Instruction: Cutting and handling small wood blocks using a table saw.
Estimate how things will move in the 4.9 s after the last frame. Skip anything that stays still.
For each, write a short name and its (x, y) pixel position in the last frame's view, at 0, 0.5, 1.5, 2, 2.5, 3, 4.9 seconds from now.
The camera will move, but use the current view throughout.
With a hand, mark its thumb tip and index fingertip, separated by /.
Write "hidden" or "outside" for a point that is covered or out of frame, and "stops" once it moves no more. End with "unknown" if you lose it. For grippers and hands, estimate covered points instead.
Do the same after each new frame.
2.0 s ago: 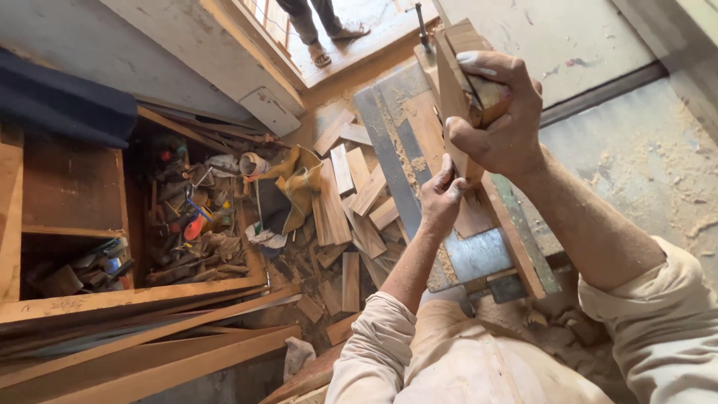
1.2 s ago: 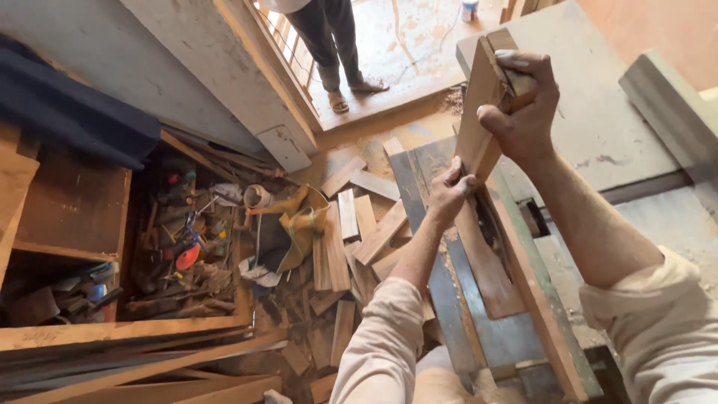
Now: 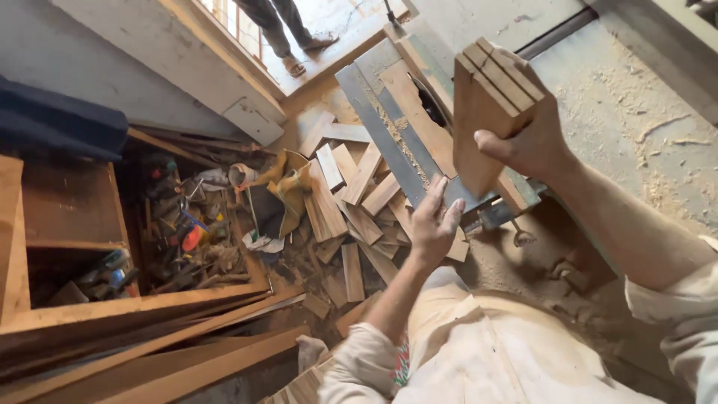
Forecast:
slotted wooden block: (488, 121) (461, 110) (439, 100) (436, 96) (431, 83) (432, 79) hidden
left hand: (464, 202)/(454, 178) (475, 171)/(454, 152) (458, 155)/(442, 134) (454, 146)/(437, 127) (446, 142)/(433, 121) (443, 131)/(429, 112) outside
right hand: (481, 131)/(494, 62) (458, 110)/(485, 20) (453, 81)/(452, 29) (444, 72)/(446, 18) (436, 60)/(436, 7) (425, 49)/outside unknown

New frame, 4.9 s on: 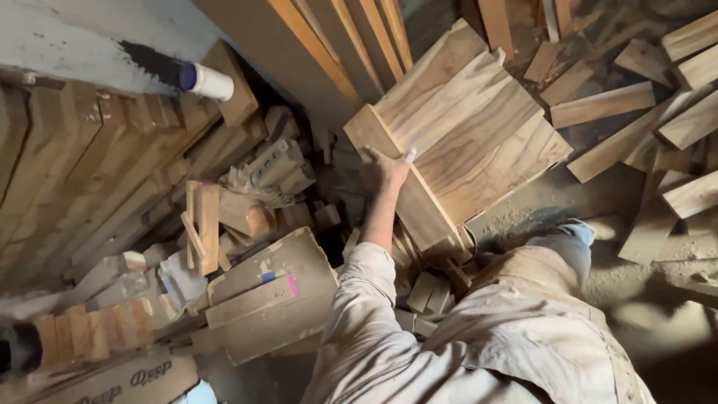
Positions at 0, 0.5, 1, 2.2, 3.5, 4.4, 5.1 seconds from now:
slotted wooden block: (402, 185) (545, 198) hidden outside outside hidden outside
left hand: (413, 149)/(358, 140) (525, 178)/(537, 155) outside outside outside outside unknown

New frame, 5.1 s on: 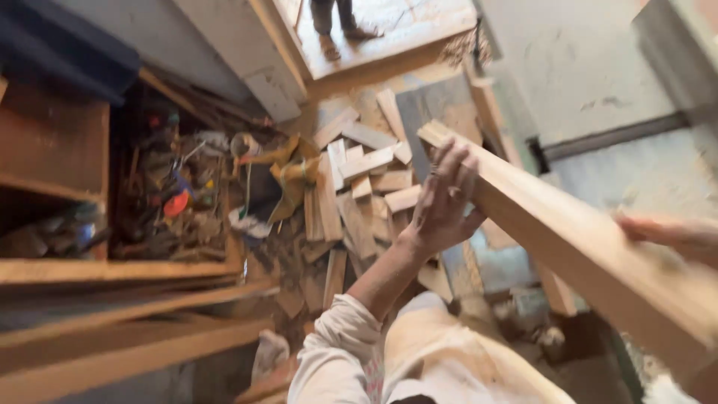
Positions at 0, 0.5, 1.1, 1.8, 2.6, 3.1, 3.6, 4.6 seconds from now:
slotted wooden block: (561, 241) (584, 225) (526, 165) (499, 148) (492, 133) (493, 120) (503, 80) (460, 267)
left hand: (487, 201)/(475, 159) (517, 286)/(546, 274) (525, 246)/(503, 215) (509, 227)/(495, 197) (502, 203)/(486, 176) (499, 191)/(483, 165) (490, 145)/(473, 124) (444, 351)/(425, 325)
right hand: (640, 202)/(617, 189) (618, 310)/(648, 233) (596, 219)/(630, 164) (569, 184)/(602, 140) (551, 148)/(584, 106) (545, 128)/(576, 88) (532, 60)/(559, 19) (429, 296)/(421, 277)

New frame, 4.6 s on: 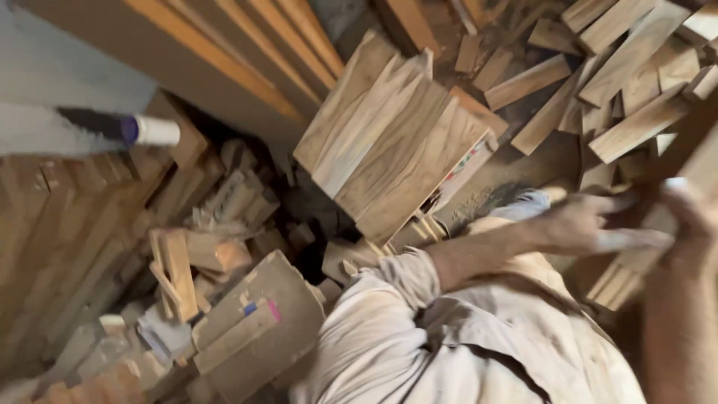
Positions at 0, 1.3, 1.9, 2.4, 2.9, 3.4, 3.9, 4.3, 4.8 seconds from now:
slotted wooden block: (656, 219) (669, 75) stops
slotted wooden block: (421, 174) (628, 257) outside outside outside outside outside outside outside
left hand: (646, 248)/(640, 213) (625, 243)/(663, 214) outside outside outside outside outside outside outside
right hand: (647, 200)/(664, 181) (498, 316)/(469, 295) outside outside outside unknown

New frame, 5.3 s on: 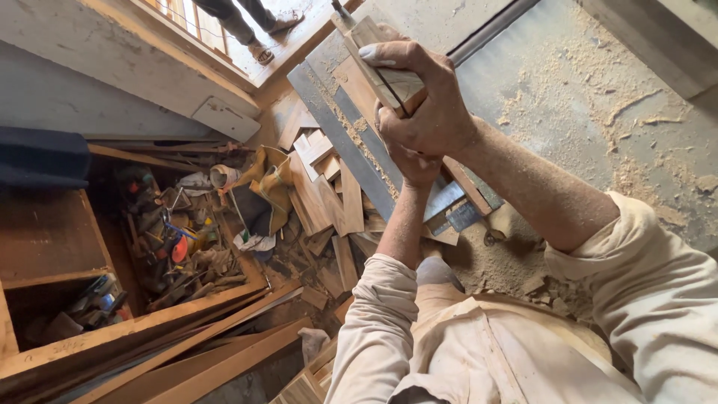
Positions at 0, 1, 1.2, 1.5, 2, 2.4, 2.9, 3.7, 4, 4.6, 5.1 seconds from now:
slotted wooden block: (390, 76) (371, 51) (366, 43) (364, 40) (354, 27) (343, 6) outside (408, 130) (403, 128) (402, 95) (391, 87)
left hand: (439, 138)/(388, 104) (419, 111)/(379, 74) (413, 105)/(374, 69) (414, 106)/(371, 72) (415, 90)/(355, 65) (405, 68)/(340, 46) (365, 22)/outside (428, 175)/(470, 203) (439, 194)/(372, 157) (450, 146)/(411, 116) (439, 143)/(403, 108)
right hand: (388, 102)/(371, 55) (367, 75)/(348, 23) (362, 71)/(344, 17) (357, 66)/(340, 13) (350, 50)/outside (334, 25)/outside outside (383, 128)/(367, 67) (405, 148)/(384, 64) (394, 125)/(382, 73) (389, 105)/(369, 57)

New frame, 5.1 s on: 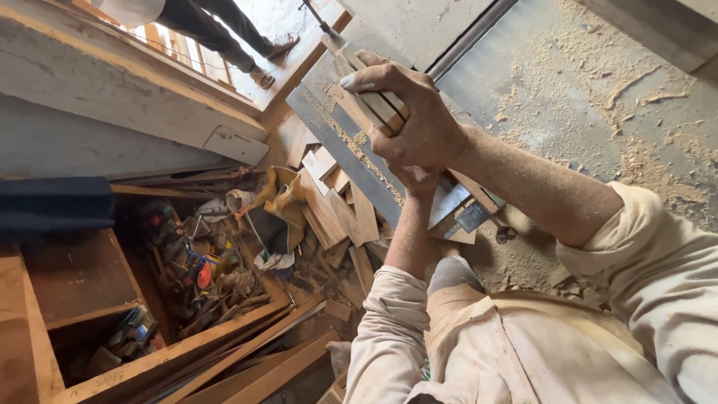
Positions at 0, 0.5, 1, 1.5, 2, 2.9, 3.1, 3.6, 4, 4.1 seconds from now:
slotted wooden block: (381, 103) (364, 91) (354, 85) (349, 73) (344, 62) outside outside (333, 281) (382, 255) (363, 250)
left hand: (437, 150)/(399, 119) (424, 143)/(393, 117) (417, 138)/(386, 118) (416, 127)/(378, 104) (405, 108)/(366, 84) (350, 45)/(296, 25) (328, 40)/(259, 19) (347, 271)/(312, 279) outside outside
right hand: (380, 121)/(354, 80) (368, 109)/(341, 66) (354, 101)/(330, 57) (348, 92)/(323, 47) (339, 80)/(315, 38) (276, 11)/outside (246, 16)/outside (375, 309)/(349, 269) (395, 264)/(396, 259) (375, 257)/(374, 248)

